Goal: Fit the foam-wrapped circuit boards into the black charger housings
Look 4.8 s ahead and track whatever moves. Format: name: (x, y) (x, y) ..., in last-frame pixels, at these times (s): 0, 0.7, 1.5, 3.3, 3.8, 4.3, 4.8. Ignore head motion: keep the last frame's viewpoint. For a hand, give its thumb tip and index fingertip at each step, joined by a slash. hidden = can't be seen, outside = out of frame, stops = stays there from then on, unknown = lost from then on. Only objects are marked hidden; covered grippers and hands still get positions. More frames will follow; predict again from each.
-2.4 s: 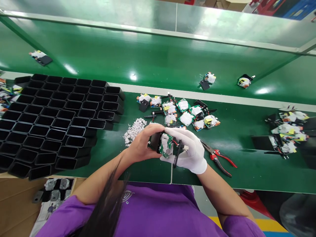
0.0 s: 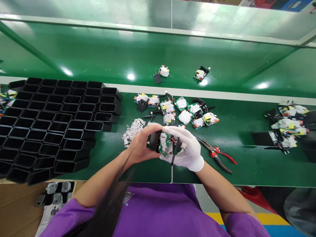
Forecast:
black charger housing: (155, 142) (155, 142) (157, 139) hidden hidden (153, 135) (146, 122)
right hand: (158, 154)/(164, 129) (159, 155)/(165, 129) (155, 148)/(155, 122) unknown

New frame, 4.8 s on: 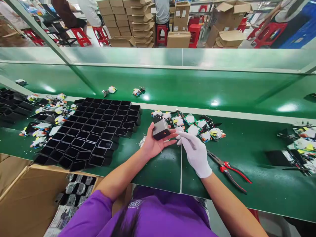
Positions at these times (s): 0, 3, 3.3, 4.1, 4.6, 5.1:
black charger housing: (161, 130) (120, 95) stops
black charger housing: (122, 132) hidden hidden (120, 135) (158, 132) (163, 140)
foam-wrapped circuit board with black cap: hidden (168, 124) (174, 146) (178, 136) (181, 130) (179, 135)
left hand: (154, 120)/(170, 127) (162, 123)/(169, 131) (166, 146)/(178, 147) (124, 137)/(126, 138) (153, 122)/(153, 128) (174, 151)/(166, 128)
right hand: (182, 137)/(177, 133) (154, 142)/(156, 117) (167, 159)/(171, 132) unknown

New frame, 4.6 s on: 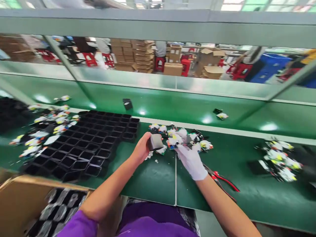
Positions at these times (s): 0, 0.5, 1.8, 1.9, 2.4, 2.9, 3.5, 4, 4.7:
black charger housing: (156, 142) (160, 149) (160, 153) (158, 151) (160, 165) (162, 153) stops
foam-wrapped circuit board with black cap: (175, 139) (174, 144) (166, 151) (166, 150) (168, 158) (170, 151) stops
left hand: (152, 132)/(151, 138) (169, 159)/(162, 138) (167, 155)/(167, 148) (168, 153)/(168, 150) (165, 154)/(172, 159) (169, 162)/(167, 143) (168, 163)/(169, 145) stops
right hand: (176, 143)/(174, 132) (178, 146)/(174, 137) (164, 157)/(167, 143) (165, 156)/(167, 142) (167, 169)/(162, 150) (165, 159)/(169, 143) (162, 163)/(169, 146) stops

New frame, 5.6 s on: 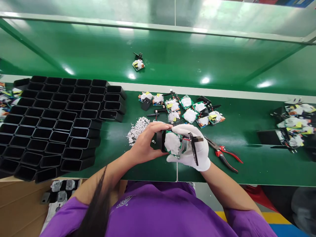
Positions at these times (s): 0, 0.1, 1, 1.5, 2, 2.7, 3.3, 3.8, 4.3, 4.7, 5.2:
black charger housing: (159, 141) (160, 141) (160, 140) (160, 139) (163, 137) (160, 138) (161, 140) (161, 141) (162, 141) (163, 136) (166, 132)
foam-wrapped circuit board with black cap: (173, 143) (172, 143) (170, 142) (169, 141) (178, 136) (171, 138) (171, 142) (171, 144) (170, 144) (168, 136) hidden
left hand: (173, 151)/(170, 129) (172, 150)/(171, 129) (169, 147)/(170, 129) (166, 143)/(170, 127) (171, 149)/(168, 126) (168, 146)/(170, 127) (167, 146)/(171, 128) (170, 149)/(171, 129) (168, 147)/(172, 129) (170, 145)/(170, 127) (166, 135)/(165, 121)
right hand: (164, 159)/(173, 132) (163, 158)/(172, 133) (162, 155)/(170, 133) (161, 152)/(168, 130) (168, 150)/(176, 124) (162, 151)/(172, 131) (164, 154)/(171, 130) (163, 156)/(171, 132) (161, 154)/(169, 131) (161, 145)/(160, 120) (160, 140)/(160, 119)

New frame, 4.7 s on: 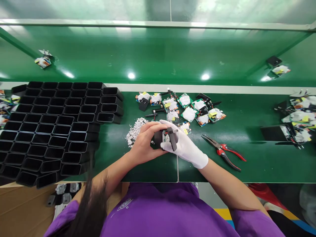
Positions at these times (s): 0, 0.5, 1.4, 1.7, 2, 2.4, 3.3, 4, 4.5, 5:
black charger housing: (159, 138) (160, 137) (139, 150) (142, 147) (143, 142) (136, 131) (148, 139) (99, 58) stops
black charger housing: (107, 118) (107, 118) (107, 118) (107, 118) (107, 118) (107, 118) (107, 118) (107, 118) (110, 123) (113, 127)
foam-wrapped circuit board with black cap: (280, 70) (280, 70) (280, 70) (280, 70) (280, 70) (280, 70) (280, 70) (196, 71) (197, 70) (174, 151)
left hand: (169, 145)/(168, 127) (163, 136)/(163, 122) (160, 134)/(162, 124) (156, 127)/(159, 117) (155, 128)/(164, 119) (133, 108)/(162, 120) (162, 138)/(154, 107) (147, 119)/(148, 111) (118, 115)/(102, 110) (116, 127)/(110, 117)
right hand: (158, 147)/(158, 120) (158, 142)/(158, 119) (157, 139)/(155, 120) (154, 144)/(157, 115) (155, 139)/(159, 115) (173, 128)/(162, 122) (158, 130)/(158, 107) (186, 68)/(196, 57) (199, 50)/(187, 65) (177, 135)/(171, 130)

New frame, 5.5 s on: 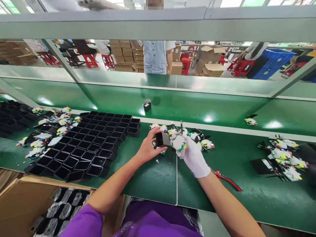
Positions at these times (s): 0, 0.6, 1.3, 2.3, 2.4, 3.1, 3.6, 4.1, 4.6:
black charger housing: (162, 139) (165, 145) (164, 150) (162, 151) (162, 151) (162, 152) (162, 152) (167, 146) (167, 148)
foam-wrapped circuit board with black cap: (179, 143) (174, 140) (169, 143) (168, 143) (168, 143) (168, 143) (167, 142) (169, 140) hidden
left hand: (165, 146)/(159, 128) (168, 154)/(166, 139) (169, 159)/(171, 142) (167, 158)/(171, 142) (167, 159)/(171, 143) (168, 160)/(172, 143) (167, 159)/(171, 143) (168, 153)/(171, 141) (167, 147)/(167, 143)
right hand: (184, 135)/(175, 138) (182, 140)/(176, 138) (168, 162)/(172, 143) (168, 161)/(171, 140) (168, 161)/(171, 141) (167, 163)/(171, 140) (165, 161)/(169, 142) (165, 151)/(166, 139) (163, 150)/(164, 139)

